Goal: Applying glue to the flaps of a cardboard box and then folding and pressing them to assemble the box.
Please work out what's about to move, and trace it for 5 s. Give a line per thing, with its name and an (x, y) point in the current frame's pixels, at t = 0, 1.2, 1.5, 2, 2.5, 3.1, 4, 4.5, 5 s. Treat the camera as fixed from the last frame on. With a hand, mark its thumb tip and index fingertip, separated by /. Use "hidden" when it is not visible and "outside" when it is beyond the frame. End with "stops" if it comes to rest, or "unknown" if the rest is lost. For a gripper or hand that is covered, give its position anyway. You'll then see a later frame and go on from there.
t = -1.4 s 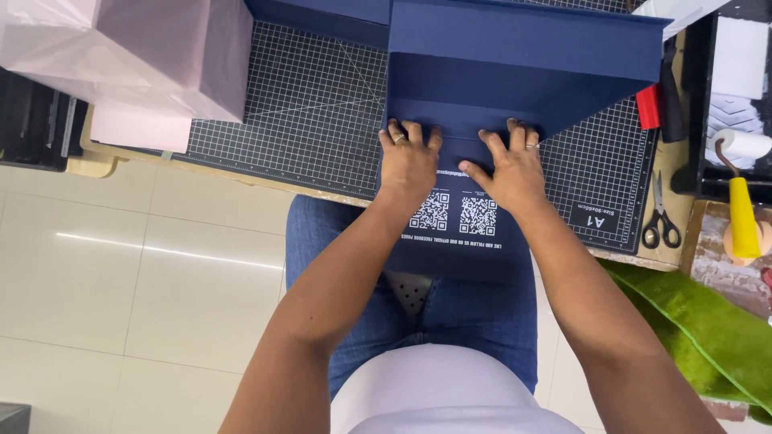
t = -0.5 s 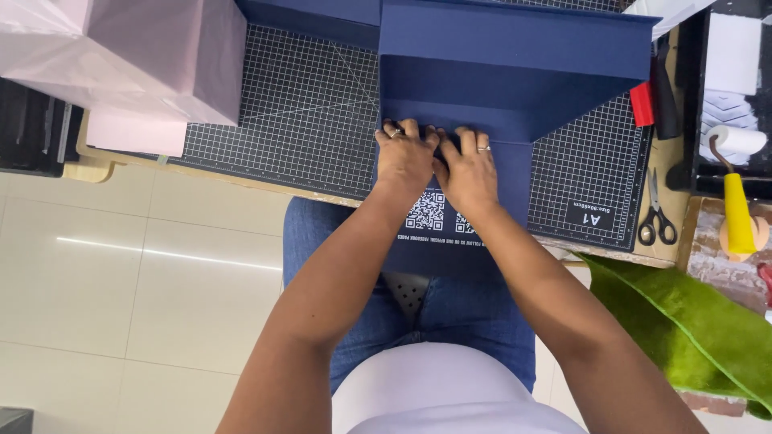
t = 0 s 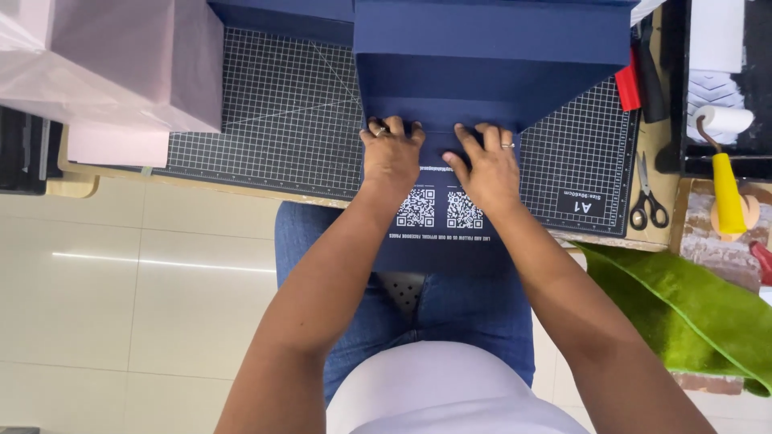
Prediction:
right hand: (447, 156)/(458, 128) (467, 149)/(482, 130) stops

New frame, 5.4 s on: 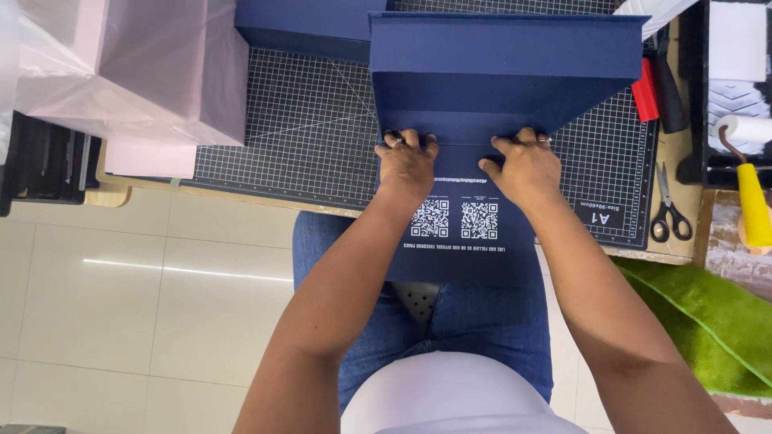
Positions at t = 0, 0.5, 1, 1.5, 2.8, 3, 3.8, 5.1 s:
left hand: (414, 162)/(429, 140) (413, 164)/(429, 140) (415, 164)/(430, 140) (415, 165)/(430, 139) (478, 170)/(479, 150) (476, 168)/(478, 152) (471, 162)/(476, 149) (431, 164)/(437, 152)
right hand: (486, 163)/(494, 142) (486, 163)/(494, 142) (485, 163)/(494, 142) (486, 164)/(494, 142) (489, 167)/(495, 145) (488, 168)/(495, 146) (484, 165)/(483, 144) (447, 170)/(446, 146)

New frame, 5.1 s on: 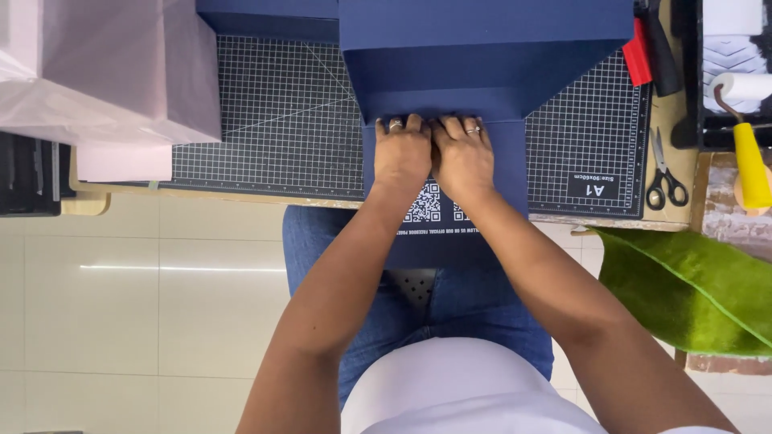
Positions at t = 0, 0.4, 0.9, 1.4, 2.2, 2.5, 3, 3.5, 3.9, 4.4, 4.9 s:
navy blue cardboard box with QR codes: (457, 112) (457, 112) (456, 112) (458, 112) (465, 111) (463, 112) (473, 106) (466, 102) stops
left hand: (417, 144)/(423, 131) (419, 144)/(422, 132) (417, 143)/(422, 133) (416, 144)/(421, 131) (422, 142)/(424, 134) (421, 140)/(424, 135) (426, 134)/(422, 119) (438, 128)/(438, 114) (438, 138)/(435, 113) (438, 128)/(437, 112) (436, 131)/(426, 103)
right hand: (434, 150)/(432, 125) (437, 148)/(443, 124) (469, 141)/(479, 121) (476, 140)/(484, 120) stops

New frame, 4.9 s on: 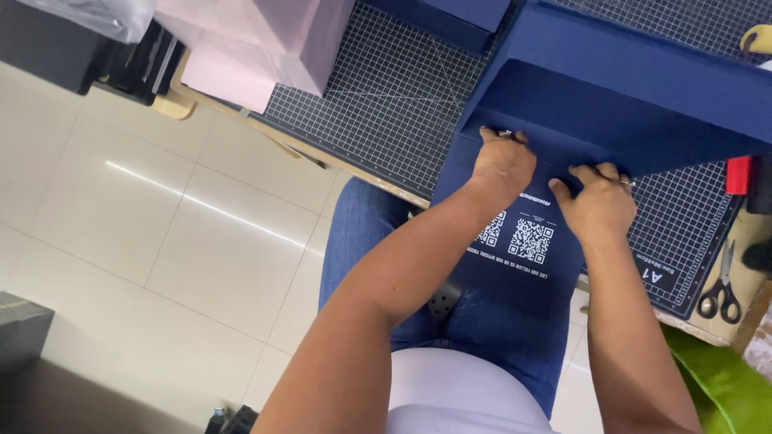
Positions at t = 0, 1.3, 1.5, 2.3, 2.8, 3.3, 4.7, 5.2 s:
navy blue cardboard box with QR codes: (564, 145) (566, 153) (565, 154) (550, 156) stops
left hand: (519, 164)/(519, 135) (512, 164)/(518, 158) (512, 163)/(519, 159) (509, 162)/(517, 156) (508, 163)/(516, 153) (508, 163)/(517, 153) (525, 161)/(542, 141) (522, 162)/(541, 141)
right hand: (554, 181)/(571, 170) (554, 185)/(570, 169) (551, 185)/(571, 170) (520, 178)/(532, 161) (521, 179)/(541, 157) (548, 181)/(569, 166) (548, 158)/(556, 145) (546, 159)/(553, 138)

